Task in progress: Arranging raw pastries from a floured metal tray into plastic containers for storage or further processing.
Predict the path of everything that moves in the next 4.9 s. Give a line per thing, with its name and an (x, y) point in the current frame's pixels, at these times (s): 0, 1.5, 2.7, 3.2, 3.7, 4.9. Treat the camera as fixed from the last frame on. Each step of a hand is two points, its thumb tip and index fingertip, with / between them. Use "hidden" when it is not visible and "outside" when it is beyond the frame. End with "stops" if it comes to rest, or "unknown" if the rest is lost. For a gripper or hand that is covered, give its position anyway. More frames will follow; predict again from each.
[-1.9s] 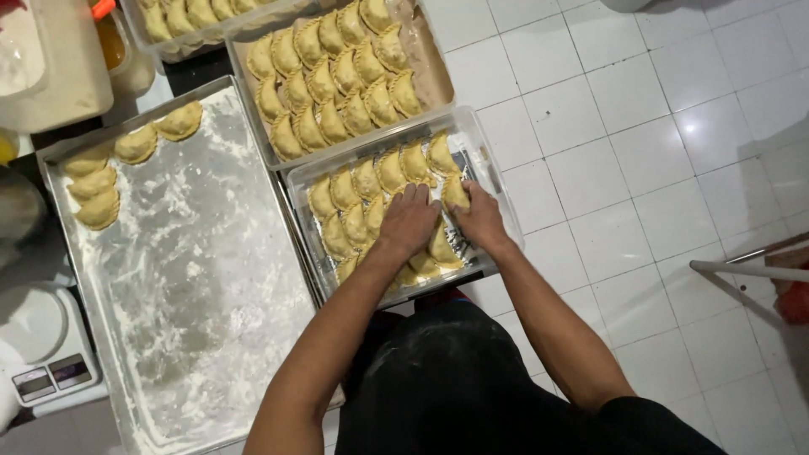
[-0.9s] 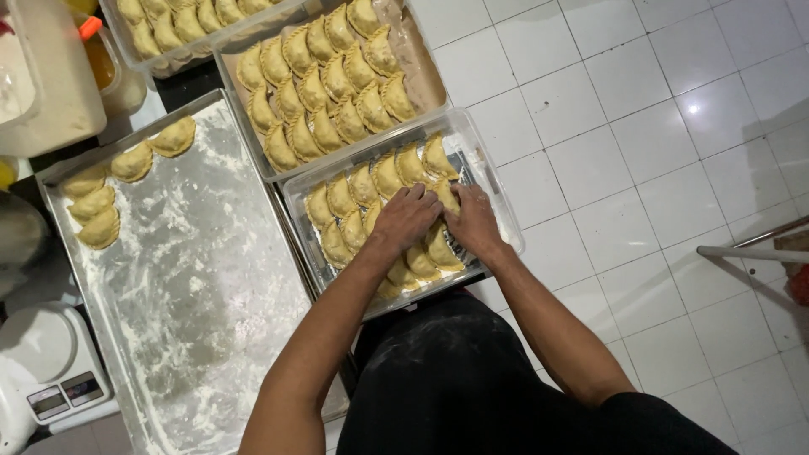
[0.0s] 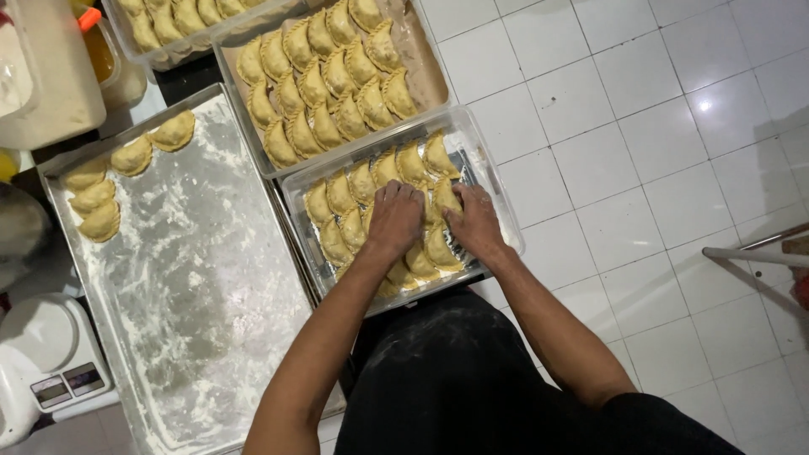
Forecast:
raw crimped half-moon pastry: (101, 221) (99, 220) (281, 176) (436, 201) (468, 208) (459, 231)
left hand: (417, 217)/(418, 207) (118, 225)/(83, 222) (312, 184)/(299, 177) (450, 203)/(429, 201) (478, 232)/(456, 221) (452, 248)/(432, 230)
right hand: (443, 212)/(452, 191) (395, 239)/(393, 215) (417, 188)/(418, 174) (454, 229)/(451, 215) (461, 216)/(463, 208) (463, 246)/(468, 228)

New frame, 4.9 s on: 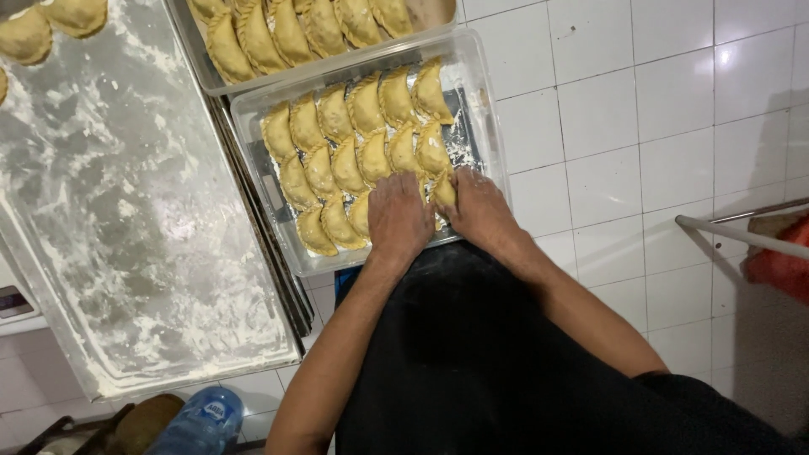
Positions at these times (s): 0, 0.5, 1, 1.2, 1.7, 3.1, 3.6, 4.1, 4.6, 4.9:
left hand: (433, 209)/(412, 186) (413, 202)/(409, 190) (390, 196)/(391, 185) (411, 197)/(405, 186) (430, 167)/(417, 141) (403, 156)/(408, 120) (456, 209)/(439, 136) (430, 230)/(402, 146) (432, 202)/(431, 156) (453, 235)/(448, 198)
right hand: (445, 209)/(454, 190) (440, 213)/(451, 193) (449, 219)/(457, 204) (450, 212)/(458, 198) (434, 167)/(441, 147) (441, 142)/(446, 106) (477, 140)/(408, 133) (412, 136)/(369, 139) (374, 193)/(388, 126) (431, 122)/(443, 95)

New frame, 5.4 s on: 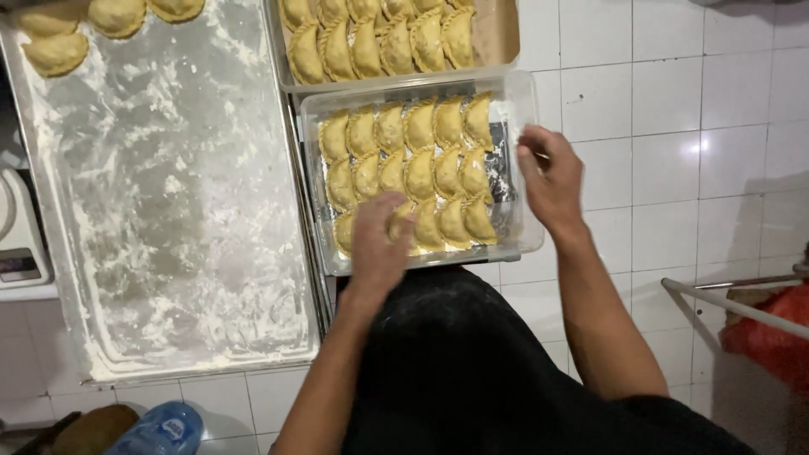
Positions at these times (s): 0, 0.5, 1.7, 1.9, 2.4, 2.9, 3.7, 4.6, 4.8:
raw crimped half-moon pastry: (56, 53) (56, 53) (67, 48) (62, 50) (52, 66) (398, 93) (532, 138) (520, 86) (528, 81)
left hand: (413, 220)/(408, 205) (298, 163)/(294, 155) (85, 54)/(44, 43) (79, 55)/(39, 45) (76, 70)/(54, 77) (410, 104)/(399, 94) (523, 158)/(496, 147) (522, 119)/(506, 96) (520, 117)/(513, 95)
right hand: (523, 149)/(526, 131) (549, 166)/(544, 171) (530, 227)/(537, 222) (534, 224)/(540, 218) (519, 211)/(524, 204) (416, 200)/(427, 172) (528, 155)/(527, 146) (515, 144)/(520, 115) (531, 159)/(540, 131)

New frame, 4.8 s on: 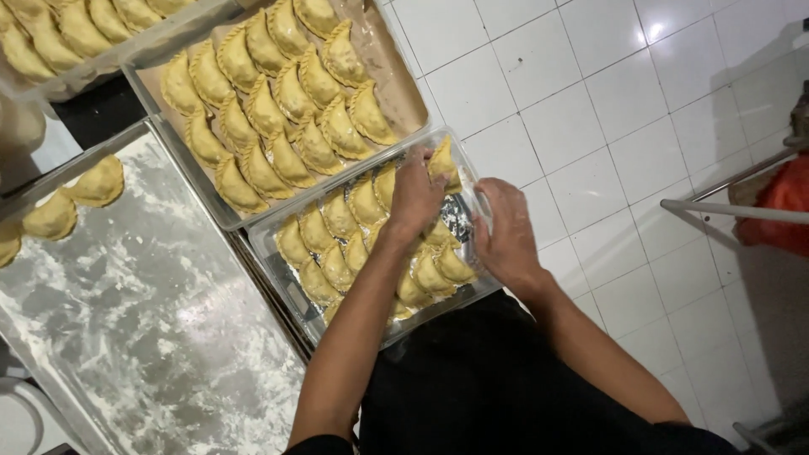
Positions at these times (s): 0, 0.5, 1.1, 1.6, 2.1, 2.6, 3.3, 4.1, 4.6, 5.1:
left hand: (452, 178)/(439, 157) (449, 178)/(436, 153) (453, 191)/(434, 156) (462, 218)/(452, 182) (454, 200)/(438, 158) (454, 175)/(435, 145) (452, 176)/(442, 151) (451, 176)/(442, 154) (450, 176)/(444, 157) (453, 173)/(445, 149)
right hand: (476, 215)/(475, 187) (490, 219)/(494, 197) (486, 224)/(490, 200) (488, 225)/(491, 197) stops

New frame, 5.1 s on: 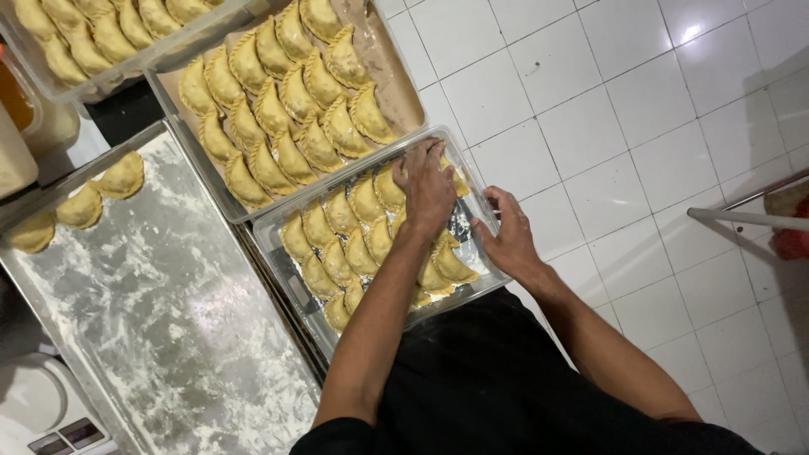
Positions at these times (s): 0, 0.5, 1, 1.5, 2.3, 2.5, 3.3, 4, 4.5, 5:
raw crimped half-moon pastry: (120, 177) (120, 177) (120, 177) (120, 177) (120, 177) (120, 177) (133, 184) (136, 240) (422, 211) (459, 209)
left hand: (452, 170)/(444, 146) (462, 204)/(444, 166) (353, 256)/(326, 234) (216, 331)/(197, 325) (128, 190)/(95, 189) (136, 197)/(99, 188) (151, 201)/(127, 188) (142, 262)/(131, 240) (412, 226)/(405, 197) (454, 217)/(450, 197)
right hand: (474, 219)/(484, 191) (474, 224)/(483, 191) (434, 213)/(420, 185) (444, 220)/(431, 175) (512, 250)/(518, 229) (506, 247)/(510, 225) (488, 242)/(493, 222) (319, 262)/(314, 230) (415, 236)/(420, 210) (448, 242)/(473, 210)

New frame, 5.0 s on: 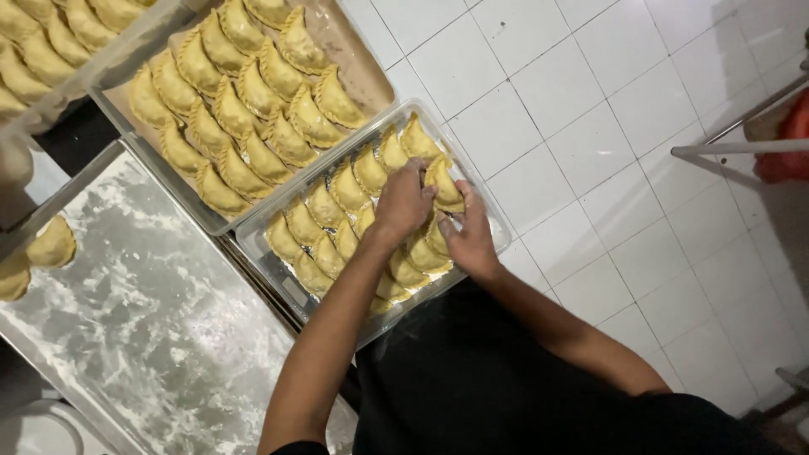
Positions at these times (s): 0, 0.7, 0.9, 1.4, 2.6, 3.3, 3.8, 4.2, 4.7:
raw crimped half-moon pastry: (52, 243) (52, 243) (52, 243) (52, 243) (59, 234) (258, 247) (467, 219) (474, 230) (469, 214)
left hand: (440, 192)/(433, 172) (439, 192)/(432, 178) (438, 194)/(433, 177) (421, 199)/(429, 191) (75, 240)/(39, 235) (260, 279)/(237, 251) (452, 237)/(455, 215) (473, 215)/(469, 219) (443, 211)/(442, 194)
right hand: (438, 219)/(458, 182) (441, 231)/(452, 183) (443, 232)/(452, 188) (451, 224)/(447, 191) (453, 259)/(455, 236) (384, 260)/(381, 223) (490, 237)/(492, 210) (529, 223)/(532, 205) (527, 215)/(529, 199)

